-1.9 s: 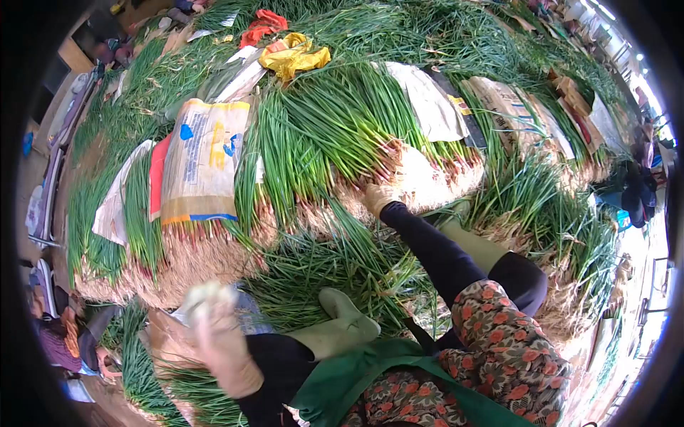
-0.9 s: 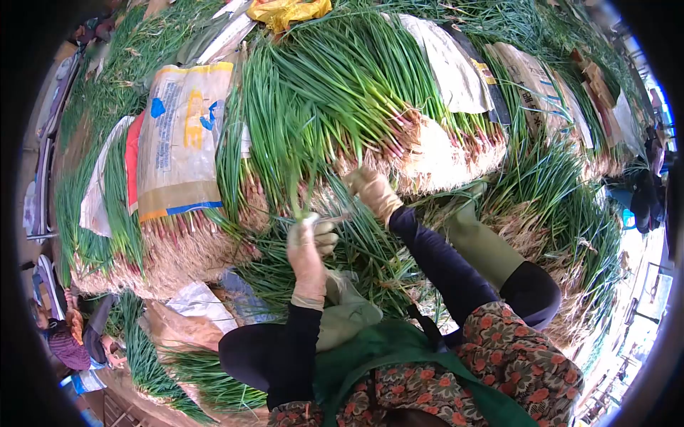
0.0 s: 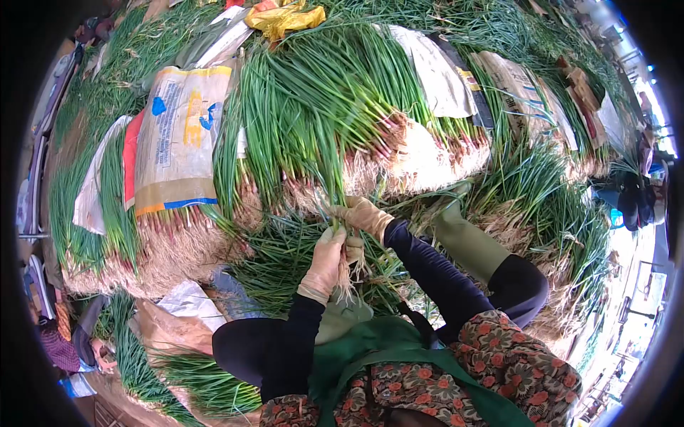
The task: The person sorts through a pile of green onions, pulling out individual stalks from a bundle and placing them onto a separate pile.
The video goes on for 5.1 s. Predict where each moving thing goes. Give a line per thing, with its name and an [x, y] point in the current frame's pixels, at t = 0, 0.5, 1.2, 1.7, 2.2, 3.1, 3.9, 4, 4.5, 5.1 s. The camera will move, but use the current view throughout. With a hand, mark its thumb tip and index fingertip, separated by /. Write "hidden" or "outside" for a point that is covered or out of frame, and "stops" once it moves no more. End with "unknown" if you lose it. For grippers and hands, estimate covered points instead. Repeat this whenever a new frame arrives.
bunch of green onions: [332, 197] [339, 192] [302, 199] [303, 194] [304, 198] [320, 191] [315, 190] [315, 191] [324, 197] [310, 189]
left hand: [342, 226]/[350, 228] [339, 231]/[349, 234] [326, 220]/[336, 217] [332, 225]/[340, 214] [328, 223]/[337, 215] [344, 226]/[349, 223] [341, 227]/[353, 228] [340, 227]/[351, 229] [337, 227]/[346, 231] [339, 220]/[340, 229]
right hand: [332, 206]/[332, 205] [342, 222]/[340, 221] [555, 242]/[561, 240] [375, 151]/[370, 136] [374, 158]/[375, 145] [348, 187]/[342, 194] [330, 215]/[331, 199] [331, 220]/[334, 210] [380, 166]/[377, 168] [344, 220]/[345, 209]

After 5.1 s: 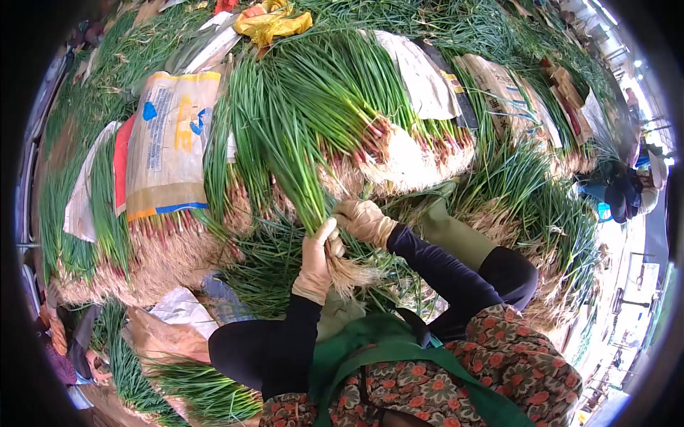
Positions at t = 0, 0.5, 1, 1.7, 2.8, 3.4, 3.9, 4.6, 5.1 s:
bunch of green onions: [301, 190] [281, 195] [288, 194] [271, 194] [287, 187] [286, 183] [276, 187] [279, 194] [293, 215]
left hand: [330, 220]/[331, 229] [314, 217]/[322, 212] [323, 225]/[334, 221] [306, 216]/[311, 212] [321, 217]/[327, 216] [311, 217]/[321, 213] [304, 214]/[312, 207] [315, 219]/[321, 214] [333, 244]/[337, 243]
right hand: [334, 220]/[335, 209] [348, 174]/[356, 174] [354, 199]/[349, 195] [328, 175]/[336, 170] [337, 190]/[332, 197] [317, 222]/[320, 219] [343, 156]/[344, 151] [366, 215]/[366, 209] [352, 242]/[347, 239]

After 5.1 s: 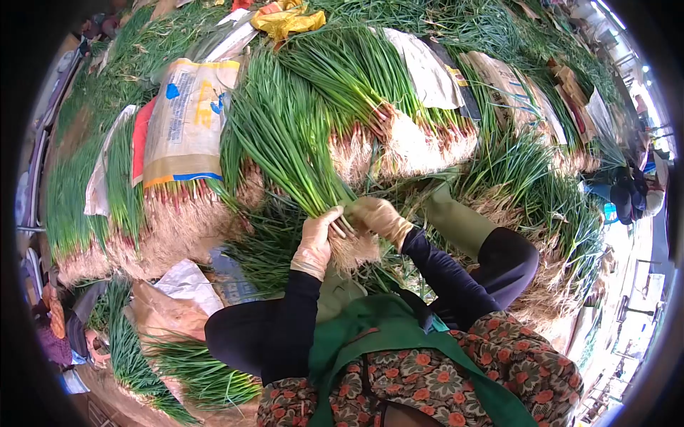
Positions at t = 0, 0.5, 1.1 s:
right hand: [356, 208]/[352, 208] [365, 212]/[356, 211] [401, 192]/[397, 189]

